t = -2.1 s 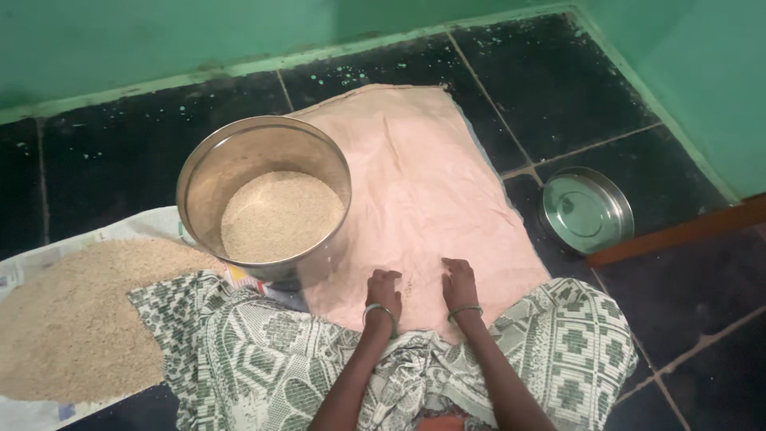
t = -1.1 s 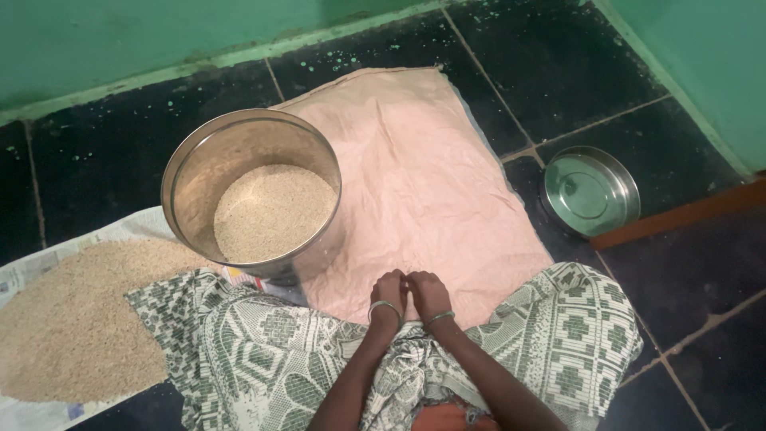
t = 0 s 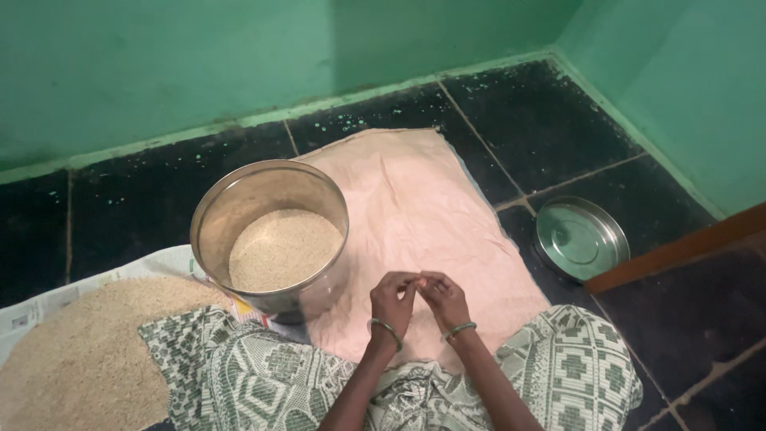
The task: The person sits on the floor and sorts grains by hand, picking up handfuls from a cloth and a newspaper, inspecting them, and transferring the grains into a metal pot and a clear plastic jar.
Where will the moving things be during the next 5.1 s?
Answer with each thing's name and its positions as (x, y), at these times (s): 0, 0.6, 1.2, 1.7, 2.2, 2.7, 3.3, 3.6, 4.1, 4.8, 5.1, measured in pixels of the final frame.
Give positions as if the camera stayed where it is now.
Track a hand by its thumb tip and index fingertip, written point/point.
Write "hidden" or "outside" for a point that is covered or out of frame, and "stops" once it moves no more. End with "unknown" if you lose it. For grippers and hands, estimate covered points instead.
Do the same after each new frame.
left hand: (418, 280)/(418, 275) (312, 220)/(311, 215) (289, 227)/(287, 230) (295, 230)/(297, 231) (296, 236)/(297, 237) (309, 236)/(307, 234) (332, 252)/(329, 257) (331, 251)/(331, 254) outside outside outside
right hand: (424, 282)/(423, 274) (322, 216)/(320, 207) (288, 226)/(286, 221) (298, 229)/(294, 224) (308, 229)/(303, 214) (304, 240)/(310, 226) (328, 257)/(329, 252) (332, 256)/(337, 248) (309, 256)/(317, 257) (379, 238)/(378, 229) (371, 228)/(380, 225)

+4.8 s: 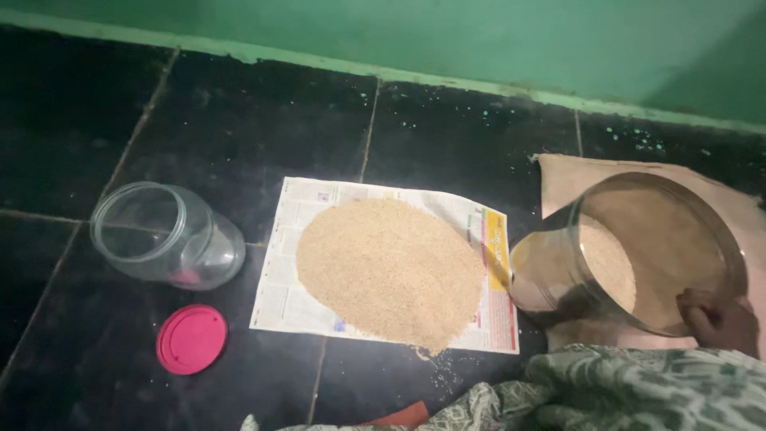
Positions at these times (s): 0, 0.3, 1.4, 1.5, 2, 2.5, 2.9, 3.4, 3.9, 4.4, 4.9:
pile of rice grains: (390, 271) (390, 271) (390, 271) (390, 271) (388, 267) (388, 257) (387, 255) (382, 251) (384, 246) (383, 247) (391, 259)
left hand: (319, 329)/(315, 325) (304, 318)/(300, 315) (227, 422)/(213, 414) (247, 381)/(233, 369) (333, 243)/(312, 232) (335, 242)/(331, 225) (371, 246)/(372, 226) (364, 241)/(366, 216) (348, 231)/(364, 214) (350, 227)/(359, 213) (375, 239)/(389, 226)
right hand: (683, 310)/(682, 300) (672, 295)/(674, 295) (667, 236)/(645, 216) (568, 205)/(560, 200) (444, 259)/(464, 245) (414, 247)/(431, 229) (388, 245)/(394, 223) (386, 236)/(387, 214) (412, 224)/(397, 214) (405, 224)/(399, 215) (412, 233)/(400, 226)

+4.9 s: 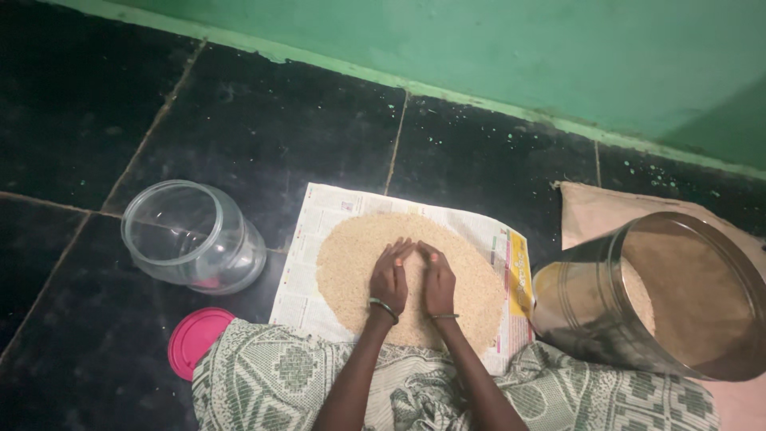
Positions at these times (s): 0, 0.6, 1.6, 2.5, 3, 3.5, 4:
pile of rice grains: (410, 280) (410, 278) (408, 269) (408, 271) (400, 268) stops
left hand: (396, 257)/(411, 243) (390, 243)/(402, 231) (397, 235)/(417, 235) (396, 233)/(392, 222) (371, 223)/(377, 218) (391, 230)/(400, 228) (385, 239)/(404, 232)
right hand: (435, 254)/(422, 244) (446, 249)/(426, 238) (445, 245)/(430, 232) (439, 241)/(433, 231) (425, 219)/(417, 211) (415, 229)/(405, 220) (436, 241)/(416, 235)

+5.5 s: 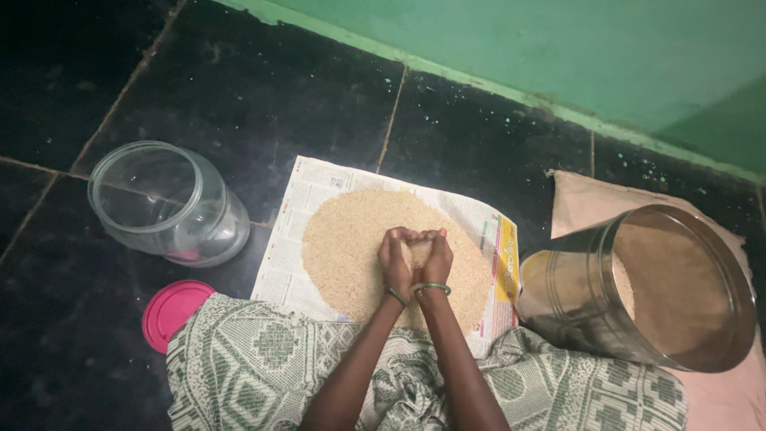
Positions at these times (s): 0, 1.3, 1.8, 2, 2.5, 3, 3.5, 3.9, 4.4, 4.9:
clear plastic jar: (169, 205) (199, 201) (273, 203) (288, 208) (274, 204) (274, 204) (274, 204) (274, 204) (278, 210) (281, 215)
pile of rice grains: (396, 261) (407, 258) (407, 258) (407, 258) (407, 258) (400, 249) (406, 247) (402, 246) (401, 250) (401, 255)
left hand: (391, 231)/(408, 234) (231, 210)/(218, 197) (297, 222)/(294, 208) (318, 232)/(315, 219) (368, 254)/(369, 245) (399, 226)/(402, 209) (407, 224)/(419, 209) (313, 224)/(301, 213) (229, 184)/(230, 162) (228, 192)/(230, 170)
right hand: (443, 231)/(429, 238) (413, 252)/(408, 242) (413, 253)/(408, 242) (413, 252)/(409, 241) (415, 252)/(411, 236) (432, 231)/(429, 215) (425, 231)/(421, 215) (403, 235)/(402, 222) (404, 240)/(400, 237) (419, 221)/(420, 232)

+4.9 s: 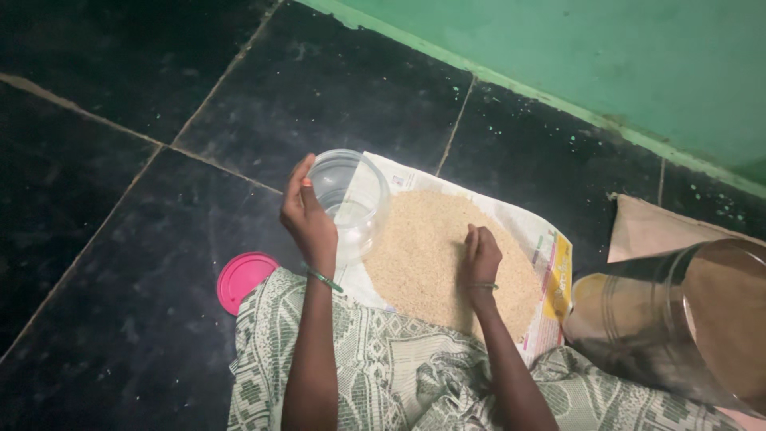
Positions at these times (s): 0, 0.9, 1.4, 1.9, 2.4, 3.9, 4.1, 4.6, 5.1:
clear plastic jar: (343, 206) (346, 196) (361, 196) stops
pile of rice grains: (449, 262) (459, 258) (470, 257) (459, 254) (450, 250) (464, 246) (458, 247) stops
left hand: (306, 177)/(310, 158) (376, 192)/(393, 166) (403, 208)/(424, 185) (371, 195)/(384, 166) (383, 196)/(398, 169) (380, 192)/(382, 158) stops
right hand: (472, 229)/(472, 240) (467, 246)/(468, 245) (469, 247)/(469, 242) (451, 239)/(457, 241) (495, 218)/(493, 235) (468, 201)/(472, 223) (498, 217)/(485, 229) (441, 230)/(462, 211) (449, 228)/(452, 232)

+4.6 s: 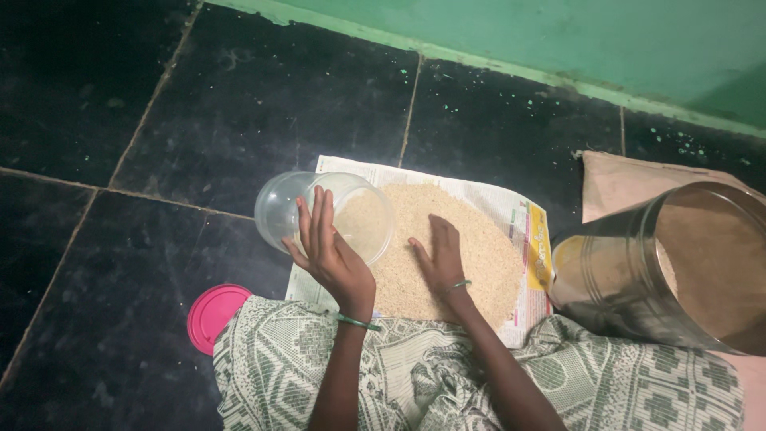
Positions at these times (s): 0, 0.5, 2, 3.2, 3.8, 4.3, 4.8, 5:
left hand: (332, 228)/(329, 193) (332, 228)/(329, 193) (341, 231)/(332, 196) (335, 235)/(329, 200) (332, 237)/(327, 201) (333, 239)/(329, 203) (337, 241)/(331, 203) (339, 242)/(335, 204)
right hand: (413, 240)/(431, 216) (421, 235)/(426, 238) (377, 202)/(366, 232) (425, 269)/(460, 237) (416, 243)/(419, 243) (437, 219)/(435, 243) (441, 200)/(435, 228) (398, 202)/(389, 235)

